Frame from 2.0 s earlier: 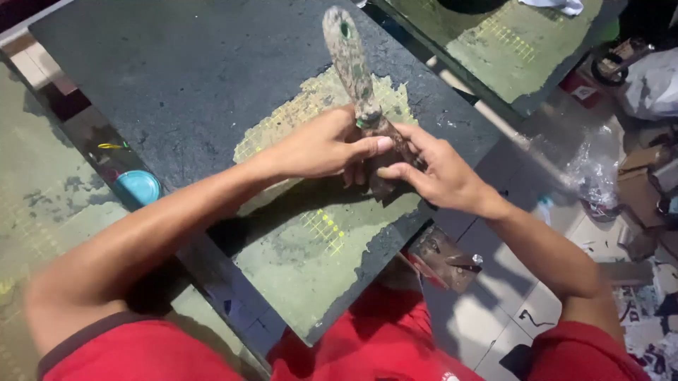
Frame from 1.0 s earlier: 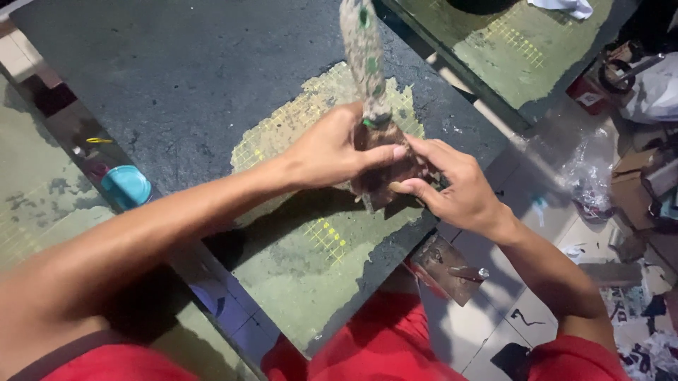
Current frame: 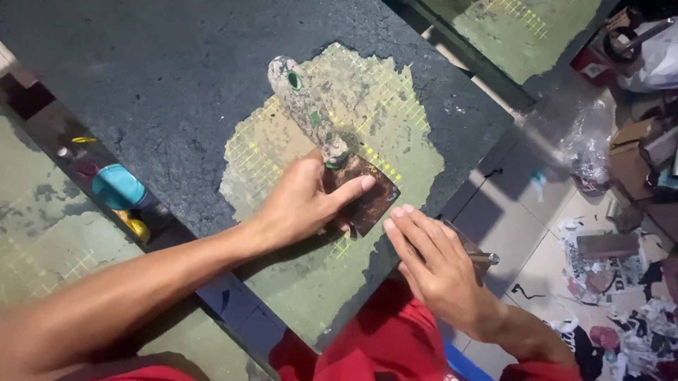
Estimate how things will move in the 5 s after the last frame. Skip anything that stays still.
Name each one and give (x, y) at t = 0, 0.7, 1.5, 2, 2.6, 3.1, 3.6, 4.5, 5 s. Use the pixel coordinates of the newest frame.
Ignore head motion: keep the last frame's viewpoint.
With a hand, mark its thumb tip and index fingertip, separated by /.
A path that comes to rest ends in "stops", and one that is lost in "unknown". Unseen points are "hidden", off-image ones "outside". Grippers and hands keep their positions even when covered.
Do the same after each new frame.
rusty scraper with crusted green handle: (332, 146) (341, 158) (342, 156) (347, 162) (342, 163) (334, 161) (339, 165) (338, 164) (348, 169)
left hand: (372, 185)/(338, 222) (374, 197)/(332, 208) (377, 192)/(337, 204) (379, 197)/(347, 214) (375, 196)/(331, 213) (371, 193)/(356, 203) (373, 197)/(332, 217) (372, 195)/(333, 211) (382, 205)/(342, 213)
right hand: (410, 250)/(389, 226) (398, 239)/(390, 231) (411, 242)/(397, 218) (408, 242)/(401, 224) (388, 253)/(380, 244) (401, 251)/(395, 240) (393, 264)/(378, 248) (396, 259)/(378, 244) (393, 265)/(384, 252)

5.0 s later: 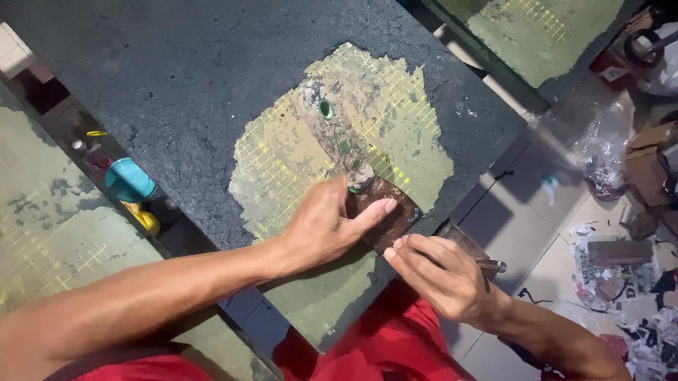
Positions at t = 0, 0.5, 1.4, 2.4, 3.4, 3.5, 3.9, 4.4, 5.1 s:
rusty scraper with crusted green handle: (357, 169) (343, 162) (342, 164) (358, 173) (358, 171) (361, 170) (350, 161) (361, 171) (355, 170)
left hand: (390, 207)/(349, 214) (379, 191)/(332, 208) (383, 198)/(362, 223) (396, 209)/(360, 238) (392, 205)/(359, 225) (396, 205)/(365, 227) (390, 189)/(356, 225) (393, 204)/(350, 219) (387, 201)/(356, 222)
right hand: (399, 268)/(390, 255) (393, 249)/(388, 240) (410, 254)/(400, 240) (404, 263)/(402, 254) (403, 268)/(396, 254) (402, 266)/(396, 255) (414, 258)/(398, 244) (413, 259)/(403, 246) (406, 250)/(400, 239)

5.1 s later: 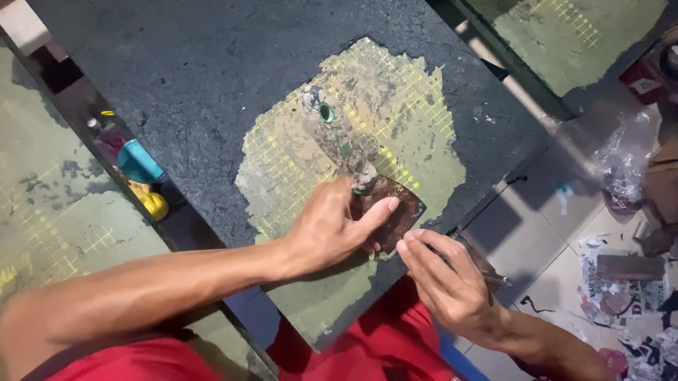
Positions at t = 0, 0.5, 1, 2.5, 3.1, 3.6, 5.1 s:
left hand: (392, 205)/(359, 224) (396, 215)/(355, 227) (389, 208)/(348, 223) (387, 211)/(369, 228) (388, 216)/(365, 228) (380, 203)/(343, 218) (391, 219)/(369, 230)
right hand: (407, 257)/(402, 246) (409, 265)/(410, 264) (403, 272)/(389, 259) (404, 270)/(388, 257) (403, 281)/(388, 263) (409, 267)/(383, 255) (401, 287)/(386, 269)

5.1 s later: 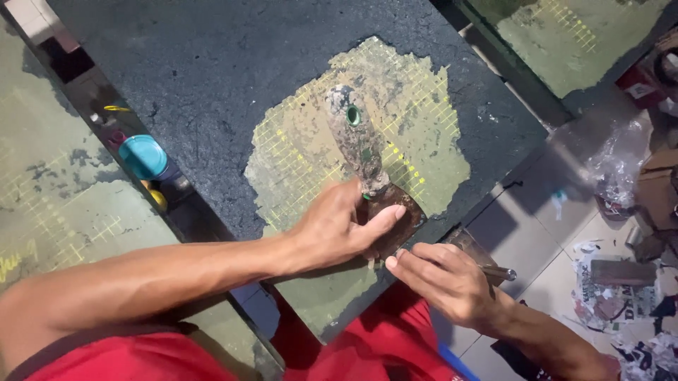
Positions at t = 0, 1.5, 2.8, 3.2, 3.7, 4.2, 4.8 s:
rusty scraper with crusted green handle: (373, 177) (360, 171) (370, 175) (361, 170) (370, 175) (361, 172) (369, 177)
left hand: (401, 210)/(379, 222) (391, 203)/(361, 225) (402, 208)/(381, 231) (396, 200)/(377, 236) (404, 207)/(391, 226) (392, 197)/(372, 227) (399, 206)/(372, 226)
right hand: (409, 279)/(394, 262) (406, 272)/(390, 257) (410, 271)/(398, 256) (414, 253)/(401, 241) (413, 276)/(401, 255) (414, 268)/(397, 255) (409, 276)/(396, 259)

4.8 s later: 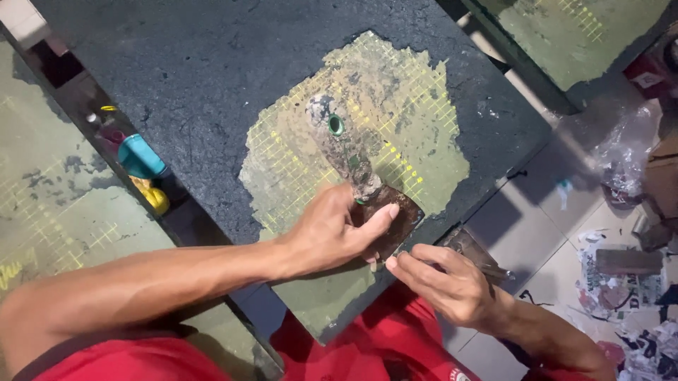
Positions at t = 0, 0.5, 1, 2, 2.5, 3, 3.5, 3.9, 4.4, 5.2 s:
rusty scraper with crusted green handle: (364, 181) (358, 179) (366, 182) (358, 194) (352, 191) (358, 202) (342, 126) (315, 105) (319, 134) (311, 216)
left hand: (396, 209)/(369, 230) (391, 211)/(377, 228) (397, 212)/(358, 233) (386, 225)/(356, 248) (381, 221)/(361, 245) (386, 233)/(351, 259) (377, 172)/(366, 169) (373, 150)/(368, 152) (372, 162)/(304, 198) (358, 252)/(340, 274)
right hand: (407, 279)/(394, 262) (413, 266)/(393, 254) (411, 279)/(401, 260) (405, 291)/(390, 270) (397, 287)/(384, 268) (406, 297)/(391, 274) (409, 271)/(390, 268) (411, 267)/(392, 267) (411, 267)/(393, 267) (384, 288)/(374, 278)

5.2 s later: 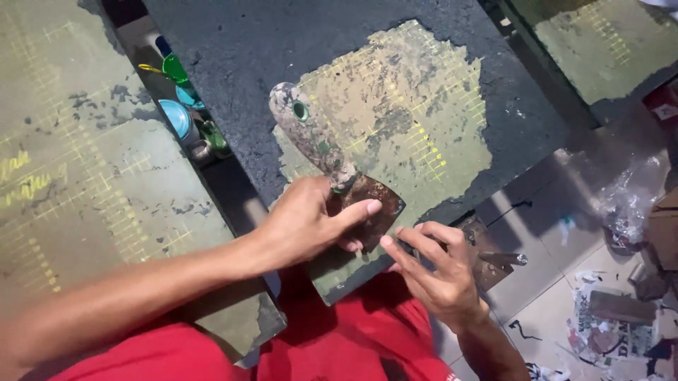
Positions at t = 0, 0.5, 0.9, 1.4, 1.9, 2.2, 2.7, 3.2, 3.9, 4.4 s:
rusty scraper with crusted green handle: (339, 169) (346, 170) (348, 178) (345, 174) (354, 173) (333, 167) (350, 172) (352, 180) (346, 177) (340, 176)
left hand: (379, 209)/(357, 231) (383, 208)/(360, 238) (385, 211)/(352, 249) (381, 207)/(349, 239) (388, 211)/(360, 241) (375, 200)/(370, 225) (385, 209)/(360, 235) (384, 216)/(340, 241) (381, 213)/(335, 237) (376, 208)/(373, 222)
right hand: (395, 255)/(388, 241) (394, 255)/(393, 244) (387, 259)/(411, 234) (393, 250)/(391, 243) (390, 257)/(394, 247) (390, 265)/(409, 244) (393, 254)/(395, 242) (391, 261)/(398, 248) (392, 259)/(396, 242) (389, 261)/(420, 243)

